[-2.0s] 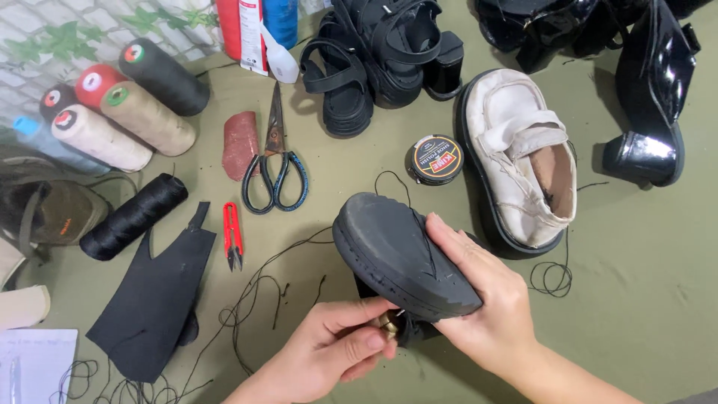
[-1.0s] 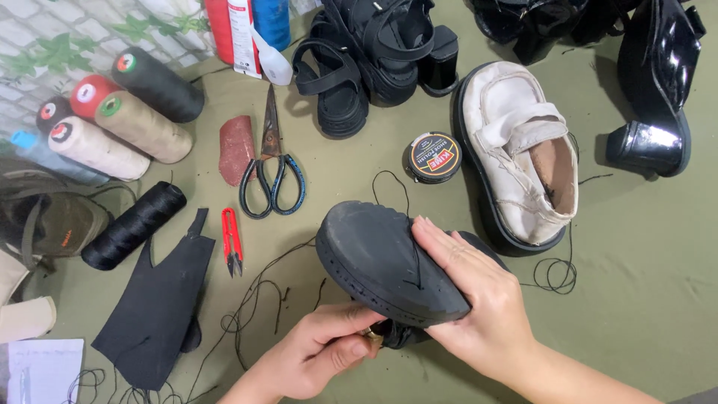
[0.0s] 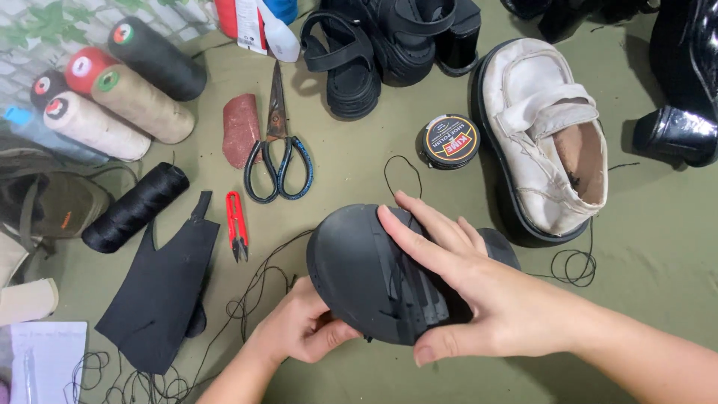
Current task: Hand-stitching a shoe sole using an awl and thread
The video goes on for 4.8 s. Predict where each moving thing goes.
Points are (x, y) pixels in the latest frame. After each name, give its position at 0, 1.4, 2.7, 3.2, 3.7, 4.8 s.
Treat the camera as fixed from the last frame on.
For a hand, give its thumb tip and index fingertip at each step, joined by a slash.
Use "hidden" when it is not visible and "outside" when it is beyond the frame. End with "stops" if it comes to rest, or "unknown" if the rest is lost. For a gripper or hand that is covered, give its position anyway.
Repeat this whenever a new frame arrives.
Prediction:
black thick-soled sandal: (387, 275) (367, 260) (359, 245) (360, 243) (351, 249) (352, 258)
black stitching thread: (404, 180) (404, 180) (336, 209) (381, 126) (375, 132) (365, 216)
left hand: (356, 328)/(361, 319) (336, 288)/(346, 269) (290, 265)/(306, 245) (297, 261)/(306, 237) (309, 284)/(310, 260) (312, 294)/(314, 272)
right hand: (413, 361)/(383, 214) (345, 323)/(370, 216) (336, 200)/(343, 212) outside outside (368, 224)/(379, 205)

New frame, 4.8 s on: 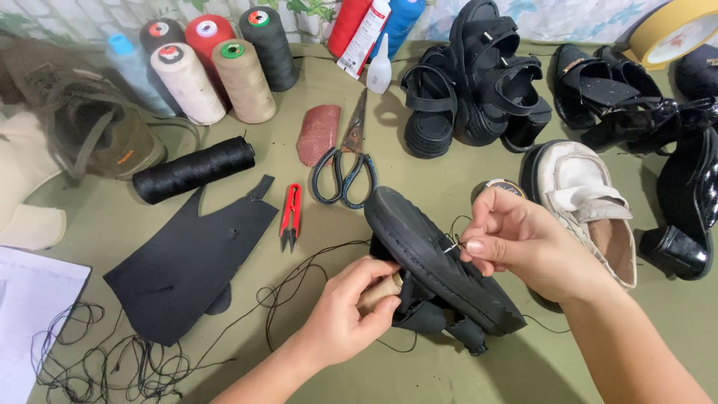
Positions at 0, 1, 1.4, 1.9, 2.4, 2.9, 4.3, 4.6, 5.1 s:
wooden-handled awl: (384, 290) (378, 284) (378, 285) (374, 280) (375, 277) (377, 278) stops
black stitching thread: (458, 238) (527, 190) (483, 217) (469, 211) (462, 204) (444, 223) (449, 231) (451, 236) (456, 236)
right hand: (468, 245)/(480, 232) (681, 95)/(691, 82) (581, 172)/(571, 149) (655, 89)/(704, 110) (497, 135)/(498, 147) (455, 237)/(449, 227) (456, 257)/(460, 239) (461, 258)/(459, 257) (472, 255)/(468, 244)

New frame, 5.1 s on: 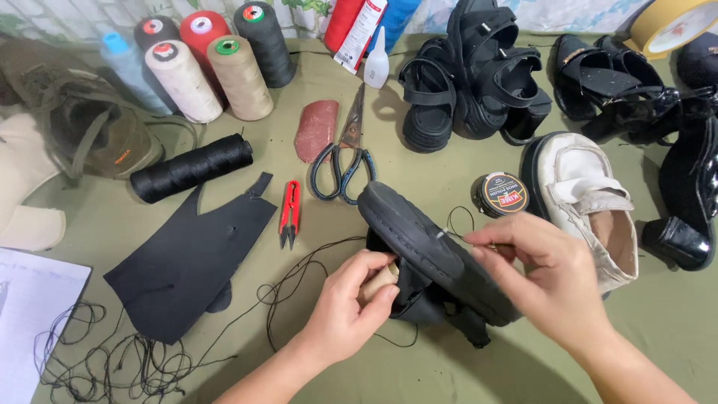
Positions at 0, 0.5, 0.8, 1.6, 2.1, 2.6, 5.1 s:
black thick-soled sandal: (435, 264) (396, 237) (398, 230) (397, 221) (424, 206) (453, 279) (437, 286)
wooden-handled awl: (383, 278) (357, 241) (359, 244) (352, 272) (332, 331) (376, 354) hidden
black stitching thread: (458, 232) (388, 191) hidden hidden (369, 274) (430, 284) (320, 341)
left hand: (391, 287)/(392, 269) (367, 251)/(359, 234) (355, 238)/(358, 234) (350, 283)/(344, 264) (328, 352)/(345, 335) (373, 381)/(379, 347) (186, 326)/(190, 278)
right hand: (474, 252)/(469, 241) (398, 228)/(403, 195) (395, 218)/(396, 183) (397, 209)/(396, 172) (441, 193)/(438, 163) (485, 257)/(473, 222) (433, 270)/(492, 198)

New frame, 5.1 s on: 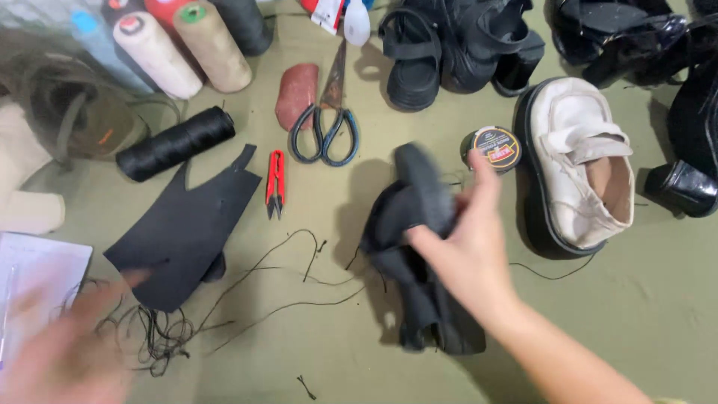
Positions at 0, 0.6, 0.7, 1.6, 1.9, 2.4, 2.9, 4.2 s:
black thick-soled sandal: (421, 247) (392, 268) (393, 265) (386, 268) (366, 234) (392, 220) (479, 218) (393, 219)
wooden-handled awl: hidden (345, 164) (344, 162) (336, 171) (295, 174) (328, 119) (460, 80) (319, 162)
black stitching thread: (303, 303) (413, 202) (412, 203) (418, 196) (411, 200) (427, 159) (387, 87) (429, 191)
left hand: (171, 294)/(168, 249) (366, 174)/(371, 176) (366, 173)/(370, 176) (360, 176)/(366, 180) (328, 173)/(336, 182) (357, 123)/(350, 147) (473, 97)/(436, 107) (355, 155)/(357, 172)
right hand: (415, 231)/(475, 154) (423, 246)/(414, 237) (414, 243)/(401, 224) (416, 212)/(407, 220) (419, 225)/(413, 231) (449, 177)/(442, 183) (518, 158)/(535, 180) (432, 164)/(453, 187)

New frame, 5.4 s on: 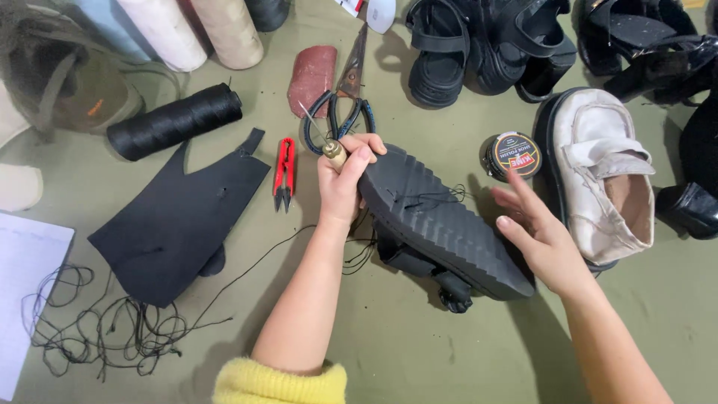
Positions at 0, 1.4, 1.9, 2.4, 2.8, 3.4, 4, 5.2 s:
black thick-soled sandal: (438, 228) (437, 225) (438, 226) (443, 226) (463, 224) (487, 235) (485, 237) (507, 227)
wooden-handled awl: (333, 151) (331, 144) (332, 143) (341, 143) (393, 139) (397, 143) (405, 142) (455, 139)
black stitching thread: (440, 198) hidden hidden (566, 292) (471, 241) (535, 199) (499, 214) (520, 232)
left hand: (368, 150)/(369, 165) (363, 144)/(367, 161) (364, 142)/(369, 159) (379, 148)/(385, 161) (438, 150)/(439, 166) (440, 146)/(439, 167) (449, 145)/(447, 163) (502, 152)/(506, 157)

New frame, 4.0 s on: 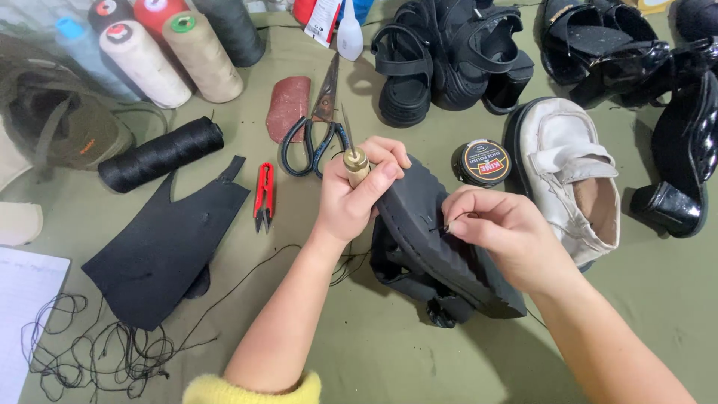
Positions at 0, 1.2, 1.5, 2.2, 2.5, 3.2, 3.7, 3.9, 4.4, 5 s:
black thick-soled sandal: (435, 247) (455, 236) (468, 238) (500, 241) (497, 203) (496, 213) (496, 209) (497, 209) (488, 213) (477, 204)
wooden-handled awl: (356, 163) (394, 158) (407, 151) (420, 249) (496, 259) (374, 185) (147, 176) (191, 161) (258, 139) (303, 124)
black stitching thread: (451, 224) (474, 241) (494, 228) (391, 225) (429, 241) (473, 205) (390, 198) (354, 214) (397, 172) (386, 191)
left hand: (394, 163)/(397, 179) (437, 168)/(444, 172) (447, 156)/(448, 165) (466, 249)/(477, 241) (492, 274)/(486, 242) (434, 208)/(431, 224) (263, 188)/(271, 192) (163, 228)/(192, 220) (114, 81)/(118, 90) (323, 154)/(318, 160)
right hand: (451, 227)/(450, 232) (454, 293)/(479, 214) (493, 271)/(496, 234) (540, 257)/(568, 138) (570, 250)/(560, 141) (531, 230)/(570, 148) (532, 226)/(570, 147) (530, 227)/(568, 147) (529, 229)/(615, 151) (519, 224)/(585, 156)

